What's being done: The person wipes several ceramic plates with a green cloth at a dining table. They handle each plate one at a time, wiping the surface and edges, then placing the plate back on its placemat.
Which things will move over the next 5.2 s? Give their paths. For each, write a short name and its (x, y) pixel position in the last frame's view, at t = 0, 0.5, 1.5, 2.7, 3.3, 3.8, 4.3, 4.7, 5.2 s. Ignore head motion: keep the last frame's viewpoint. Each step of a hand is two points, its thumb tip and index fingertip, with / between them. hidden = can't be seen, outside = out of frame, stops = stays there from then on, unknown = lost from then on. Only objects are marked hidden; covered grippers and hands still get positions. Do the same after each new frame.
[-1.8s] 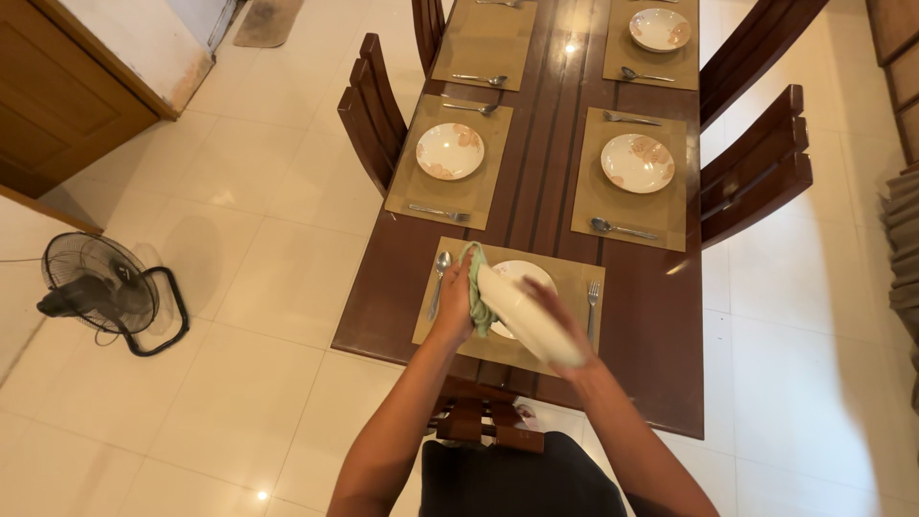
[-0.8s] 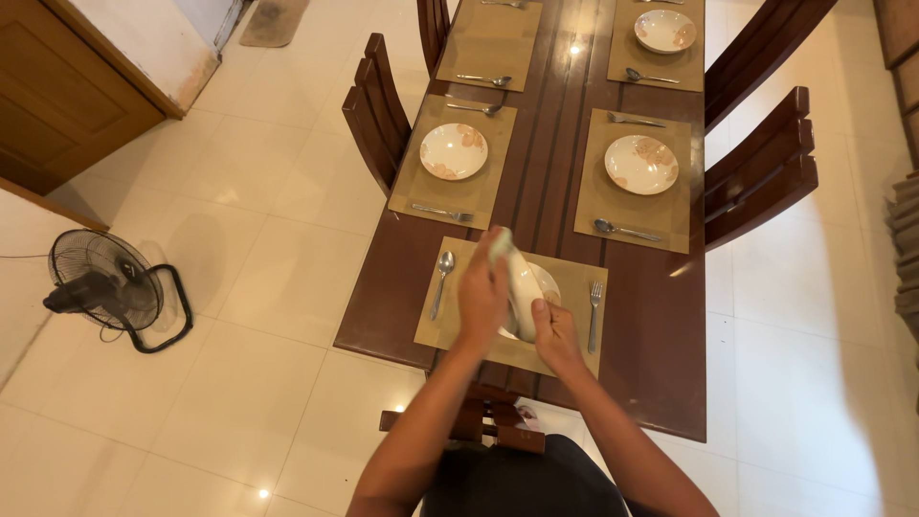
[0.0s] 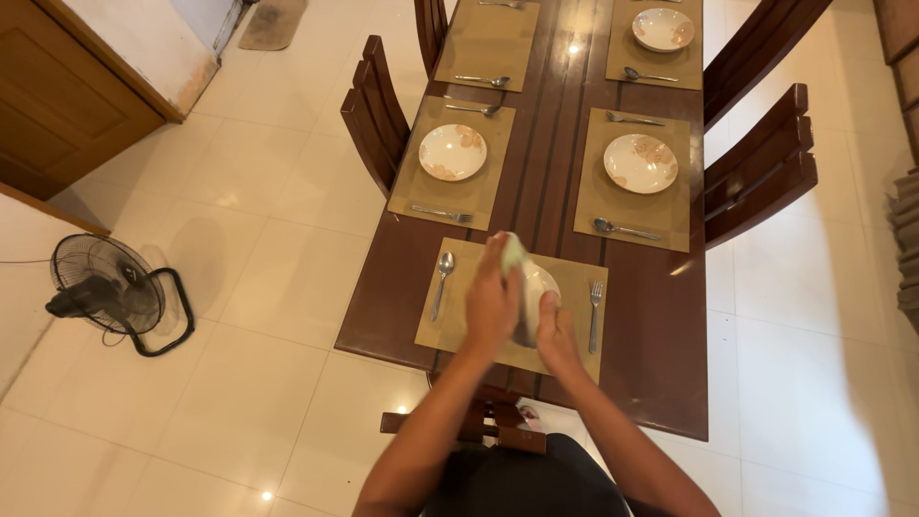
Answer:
green cloth: (513, 256) (529, 285) (492, 291) (515, 290) (538, 254) (529, 281) (494, 251) (527, 287) (513, 274)
white floral ceramic plate: (526, 294) (534, 268) (544, 275) (551, 251) (514, 263) (553, 257) (523, 283) (543, 269) (553, 266)
left hand: (515, 267)/(504, 236) (553, 316)/(551, 274) (489, 285)/(484, 263) (529, 306)/(502, 275) (560, 277)/(552, 238) (545, 317)/(537, 270) (498, 249)/(499, 241) (550, 324)/(550, 281) (521, 294)/(512, 259)
right hand: (548, 295)/(533, 316) (591, 278)/(558, 267) (607, 277)/(573, 265) (603, 266)/(572, 248) (571, 278)/(545, 267) (622, 267)/(583, 250) (547, 299)/(521, 306) (599, 276)/(567, 267) (606, 270)/(574, 258)

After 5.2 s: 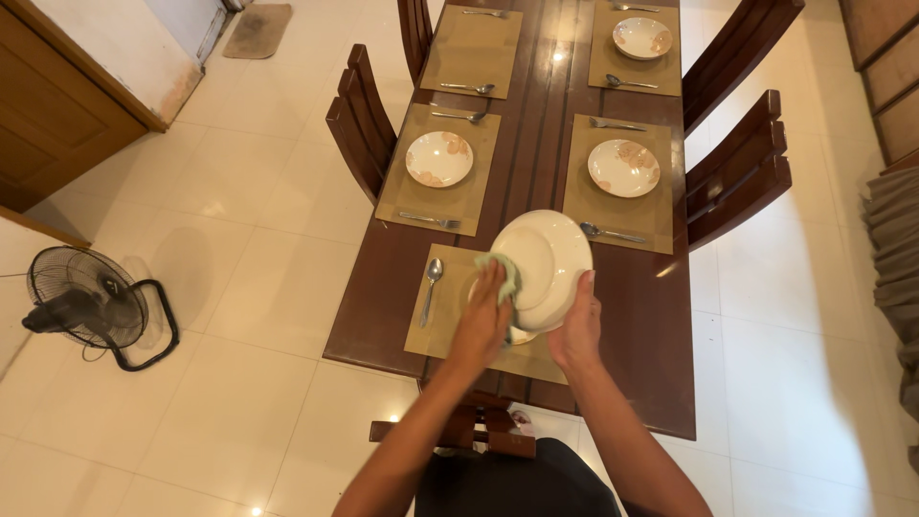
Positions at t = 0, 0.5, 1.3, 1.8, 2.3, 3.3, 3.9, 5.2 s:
green cloth: (500, 279) (501, 292) (469, 295) (515, 288) (482, 282) (447, 359) (398, 410) (69, 459)
white floral ceramic plate: (540, 270) (524, 276) (509, 285) (501, 284) (526, 257) (478, 308) (448, 344) (148, 403)
left hand: (508, 299)/(499, 264) (514, 284)/(513, 251) (452, 267)/(470, 275) (544, 318)/(539, 281) (496, 301)/(480, 265) (432, 291)/(456, 279) (390, 336)/(404, 328) (59, 438)/(66, 432)
right hand: (591, 273)/(560, 262) (567, 278)/(539, 267) (549, 294)/(520, 294) (555, 293)/(535, 282) (594, 266)/(557, 243) (481, 368)/(467, 332) (502, 335)/(497, 339) (214, 358)/(225, 359)

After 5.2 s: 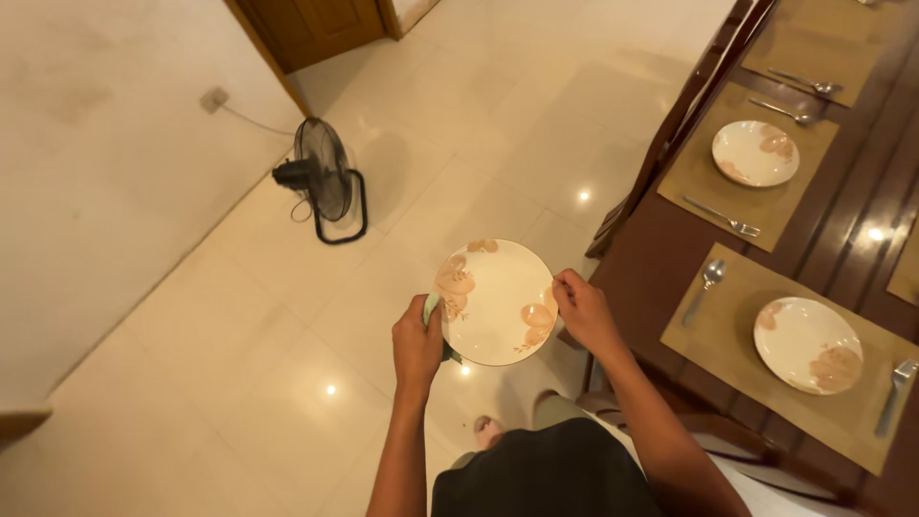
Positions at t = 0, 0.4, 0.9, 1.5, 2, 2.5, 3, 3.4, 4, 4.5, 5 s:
green cloth: (437, 325) (436, 211) (499, 66) outside outside outside outside outside (834, 7) outside outside
white floral ceramic plate: (495, 302) (489, 206) (549, 76) outside outside outside outside (832, 25) (820, 34) stops
left hand: (438, 303)/(434, 299) (439, 194)/(435, 196) (506, 52)/(505, 54) outside outside outside outside outside (840, 8)/(841, 10) outside outside
right hand: (554, 284)/(554, 288) (544, 200)/(544, 202) (601, 86)/(603, 95) outside outside outside outside/(876, 0) (819, 53)/(809, 62) (813, 55)/(806, 64) (811, 54)/(802, 69) outside

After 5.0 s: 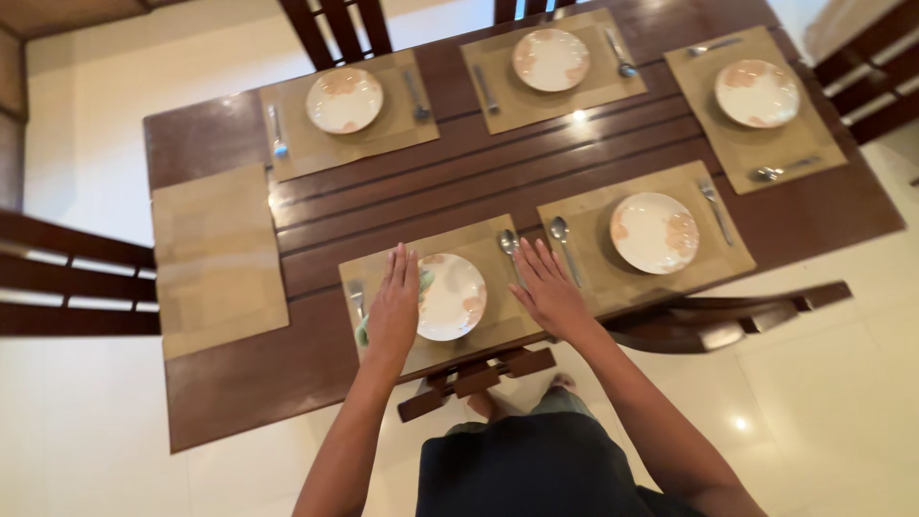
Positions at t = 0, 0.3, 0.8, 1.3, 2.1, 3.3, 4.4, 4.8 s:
green cloth: (409, 292) (505, 294) (783, 378) (912, 388) outside outside outside outside
left hand: (405, 290)/(409, 253) (505, 287)/(526, 241) (803, 368)/(863, 336) outside outside outside outside outside/(903, 65)
right hand: (513, 288)/(519, 250) (596, 304)/(608, 261) (853, 410)/(887, 371) outside outside outside outside (778, 52)/(747, 57)

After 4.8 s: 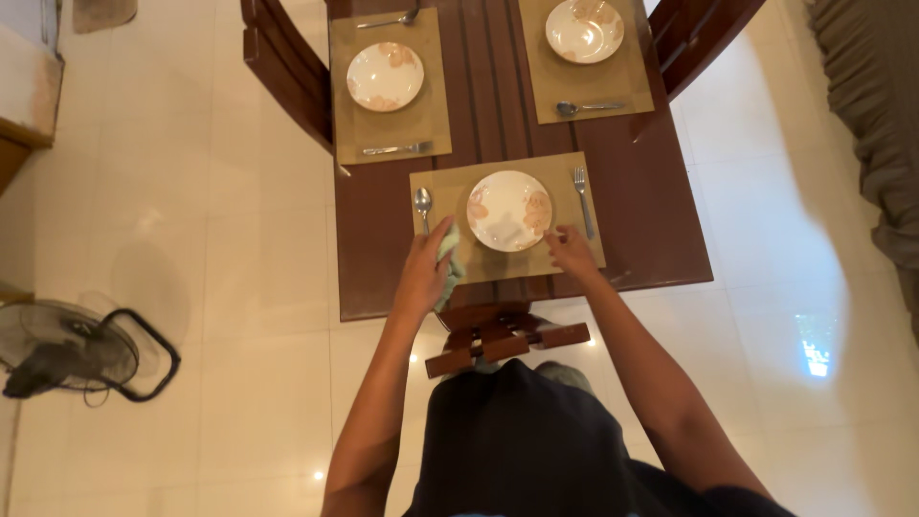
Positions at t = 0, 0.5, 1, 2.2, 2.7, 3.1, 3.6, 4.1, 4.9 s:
green cloth: (449, 264) (439, 238) (488, 179) (516, 208) (554, 226) (502, 193) (557, 225) (550, 220) (556, 233)
white floral ceramic plate: (508, 210) (508, 208) (513, 209) (541, 199) (535, 198) (520, 214) (529, 200) (521, 221) (539, 196)
left hand: (449, 256)/(446, 221) (433, 225)/(430, 220) (494, 183)/(472, 171) (525, 230)/(513, 201) (574, 258)/(574, 232) (522, 209)/(505, 181) (575, 260)/(579, 226) (561, 244)/(568, 209) (575, 257)/(568, 237)
right hand: (544, 231)/(558, 227) (529, 217)/(532, 215) (545, 205)/(537, 199) (594, 185)/(576, 183) (602, 182)/(574, 187) (580, 193)/(554, 198) (598, 183)/(569, 188) (583, 188)/(555, 197) (606, 177)/(577, 183)

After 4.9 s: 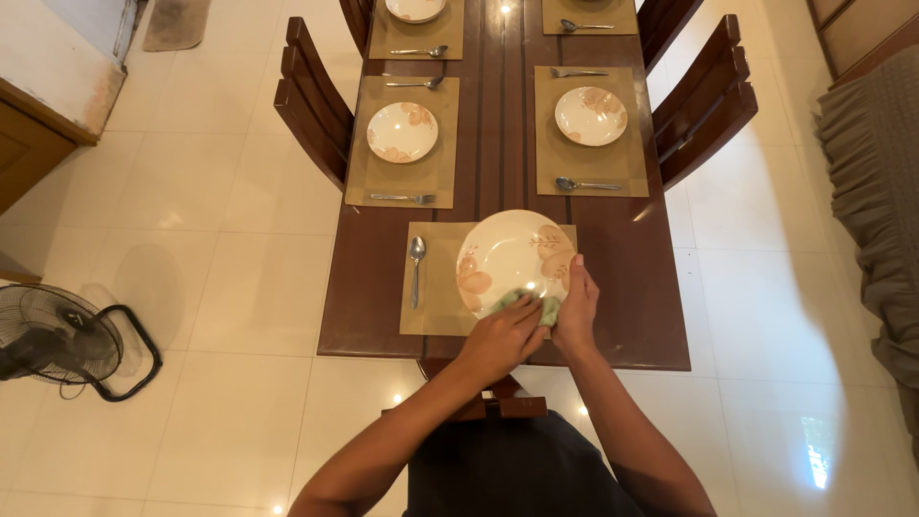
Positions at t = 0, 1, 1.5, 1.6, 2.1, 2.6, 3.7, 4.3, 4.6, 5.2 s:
green cloth: (527, 304) (519, 299) (505, 244) (506, 249) (533, 320) (474, 264) (452, 269) (441, 267) (474, 237) (466, 259)
white floral ceramic plate: (515, 267) (513, 266) (488, 276) (485, 278) (513, 264) (510, 277) (533, 261) (502, 280) (511, 279) (499, 275)
left hand: (542, 331)/(539, 309) (526, 322)/(521, 294) (521, 264)/(502, 230) (528, 267)/(502, 232) (532, 345)/(536, 312) (480, 288)/(480, 253) (454, 264)/(463, 261) (423, 227)/(442, 251) (485, 245)/(474, 221) (457, 218)/(470, 231)
right hand: (581, 259)/(555, 259) (575, 256)/(549, 258) (548, 266)/(524, 268) (546, 268)/(520, 272) (576, 254)/(549, 257) (565, 260)/(540, 261) (566, 270)/(564, 253) (536, 306)/(530, 299) (519, 296)/(518, 302) (520, 293)/(512, 314)

